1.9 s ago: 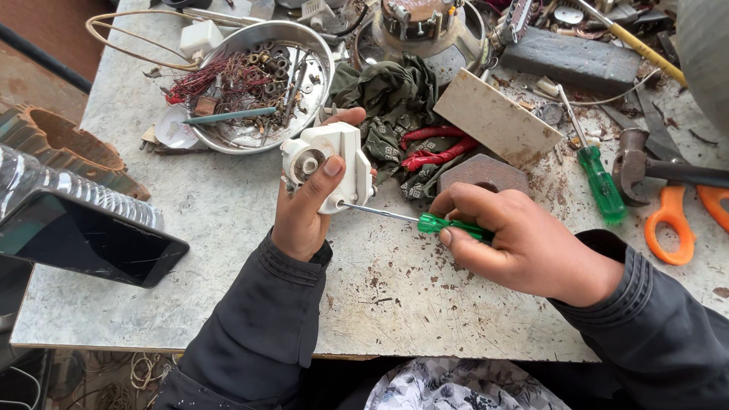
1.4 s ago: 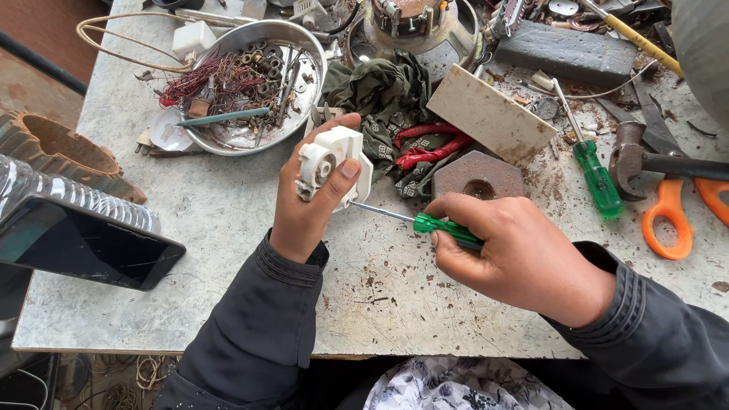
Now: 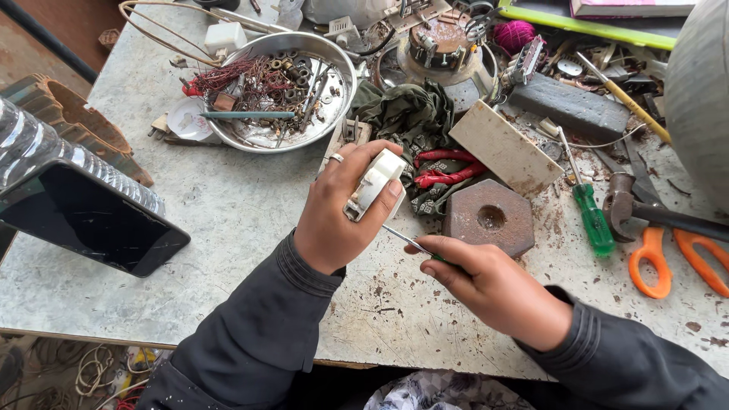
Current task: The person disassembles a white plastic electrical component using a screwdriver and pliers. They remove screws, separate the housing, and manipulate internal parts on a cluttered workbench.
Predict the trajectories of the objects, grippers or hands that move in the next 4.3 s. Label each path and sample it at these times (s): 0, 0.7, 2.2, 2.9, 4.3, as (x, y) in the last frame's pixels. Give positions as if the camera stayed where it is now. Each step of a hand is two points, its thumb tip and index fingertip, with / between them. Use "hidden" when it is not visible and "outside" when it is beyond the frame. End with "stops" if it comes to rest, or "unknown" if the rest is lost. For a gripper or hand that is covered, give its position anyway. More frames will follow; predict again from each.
white plastic electrical component: (377, 186) (371, 192) (358, 188) (367, 191) (399, 163)
small light-green screwdriver: (439, 259) (430, 265) (453, 235) (460, 230) (466, 221)
left hand: (395, 183)/(395, 148) (399, 199)/(392, 158) (358, 173)/(408, 147) (369, 181)/(407, 148) (427, 203)/(407, 137)
right hand: (426, 269)/(413, 242) (430, 274)/(405, 260) (463, 227)/(436, 246) (459, 240)/(443, 222) (466, 236)/(447, 195)

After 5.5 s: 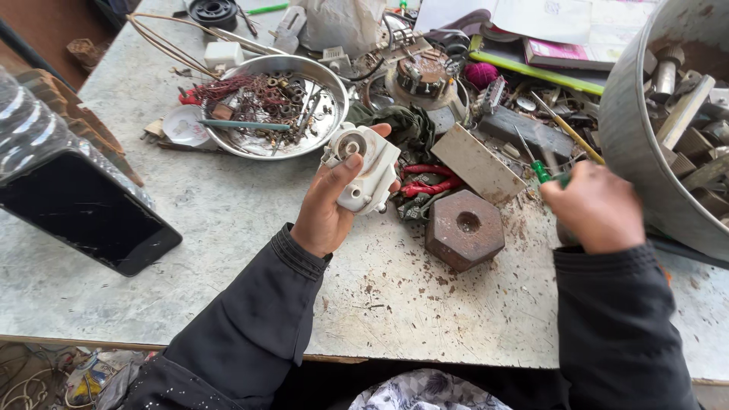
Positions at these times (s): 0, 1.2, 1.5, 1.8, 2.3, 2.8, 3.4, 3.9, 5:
large dark-green screwdriver: hidden (434, 233) (433, 237) (433, 229) (441, 229) (427, 234) (445, 239) (438, 250) (444, 239)
left hand: (353, 155)/(383, 129) (371, 161)/(370, 127) (379, 164)/(380, 125) (378, 160)/(378, 125) (375, 159)/(374, 126) (375, 163)/(377, 129) (364, 181)/(374, 127) (383, 177)/(370, 142) (380, 169)/(363, 138)
right hand: (549, 184)/(574, 186) (445, 245)/(420, 223) (435, 250)/(412, 223) (433, 250)/(416, 208) (445, 248)/(421, 214) (423, 261)/(407, 218) (466, 248)/(431, 232) (438, 263)/(416, 228) (447, 255)/(432, 218)

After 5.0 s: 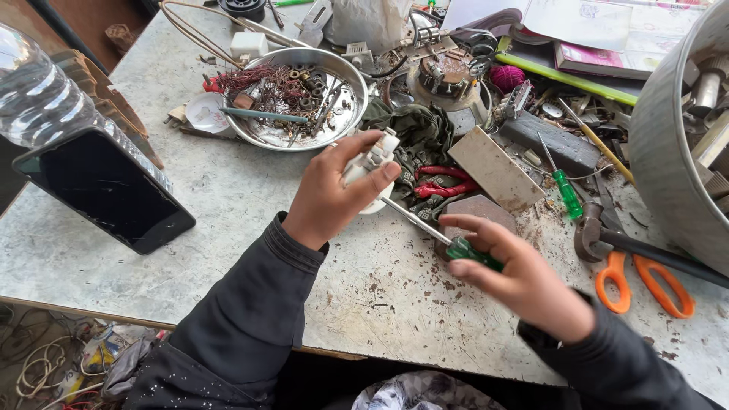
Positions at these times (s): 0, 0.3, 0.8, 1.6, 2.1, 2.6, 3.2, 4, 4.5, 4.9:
large dark-green screwdriver: (453, 245) (443, 246) (447, 244) (457, 248) (444, 247) (454, 246) (463, 233) (443, 240) stops
left hand: (392, 169)/(378, 136) (385, 166)/(376, 135) (388, 169)/(373, 141) (398, 177)/(384, 146) (388, 166)/(373, 136) (394, 177)/(378, 138) (403, 179)/(385, 146) (365, 153)/(378, 152) (343, 136)/(392, 140) (366, 158)/(384, 141)
right hand: (456, 262)/(443, 222) (468, 247)/(436, 237) (454, 260)/(443, 220) (454, 264)/(446, 227) (449, 265)/(439, 229) (472, 245)/(444, 246) (451, 248)/(467, 224) (465, 246)/(433, 223) (468, 257)/(438, 235) (467, 252)/(438, 234)

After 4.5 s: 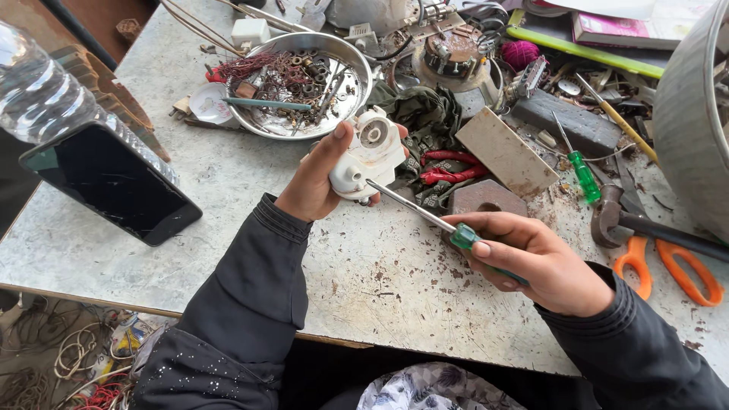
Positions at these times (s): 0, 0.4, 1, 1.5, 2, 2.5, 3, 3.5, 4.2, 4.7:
left hand: (341, 124)/(396, 126) (368, 146)/(388, 127) (388, 152)/(383, 126) (392, 148)/(384, 129) (393, 155)/(383, 127) (390, 152)/(373, 130) (385, 162)/(377, 131) (386, 162)/(373, 130) (398, 167)/(375, 130) (390, 157)/(379, 130)
right hand: (478, 247)/(447, 224) (477, 241)/(447, 223) (465, 241)/(442, 222) (457, 249)/(448, 204) (461, 239)/(438, 229) (462, 239)/(452, 196) (476, 225)/(444, 225) (464, 241)/(454, 204) (462, 243)/(465, 213) (460, 237)/(456, 205)

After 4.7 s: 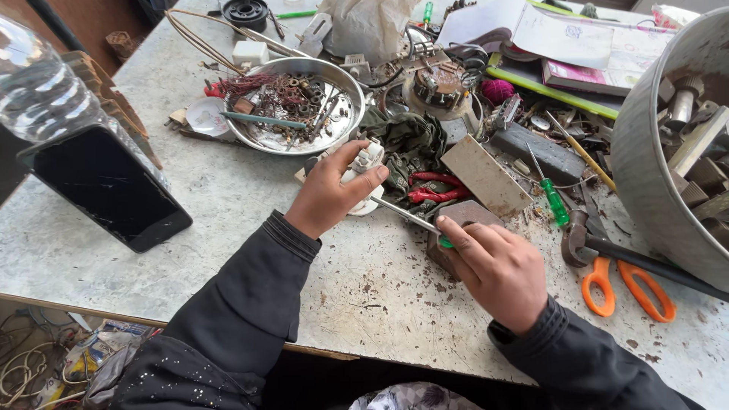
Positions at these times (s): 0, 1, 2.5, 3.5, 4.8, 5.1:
white plastic electrical component: (363, 177) (366, 174) (365, 170) (396, 199) (368, 171) (368, 170)
large dark-green screwdriver: (443, 236) (448, 237) (446, 237) (493, 201) (440, 245) (440, 245)
left hand: (385, 172)/(374, 148) (385, 172)/(378, 150) (385, 169)/(373, 142) (409, 219)/(392, 174) (366, 155)/(392, 144) (371, 160)/(391, 144)
right hand: (446, 248)/(443, 218) (448, 247)/(459, 235) (448, 248)/(448, 231) (488, 208)/(495, 194) (444, 263)/(439, 232) (447, 261)/(438, 233)

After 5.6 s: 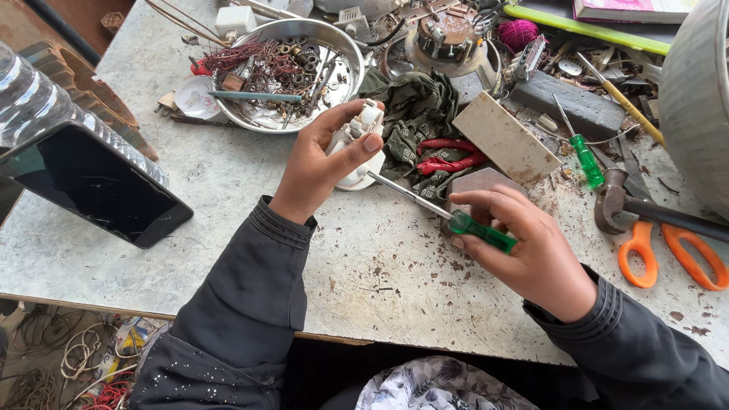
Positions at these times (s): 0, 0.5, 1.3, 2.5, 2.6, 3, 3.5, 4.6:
white plastic electrical component: (358, 146) (359, 149) (363, 150) (381, 177) (389, 182) (434, 200) (441, 209) (446, 195)
large dark-green screwdriver: (454, 220) (456, 220) (460, 221) (521, 173) stops
left hand: (373, 143)/(372, 108) (377, 145)/(370, 110) (379, 146)/(371, 113) (359, 149)/(422, 153) (376, 165)/(424, 159) (450, 242)/(443, 165) (455, 267)/(456, 163) (423, 196)/(434, 169)
right hand: (460, 243)/(455, 202) (458, 242)/(453, 205) (460, 242)/(460, 209) (482, 204)/(486, 188) (467, 223)/(472, 195) (434, 266)/(457, 159) (454, 255)/(461, 167) (466, 228)/(468, 148)

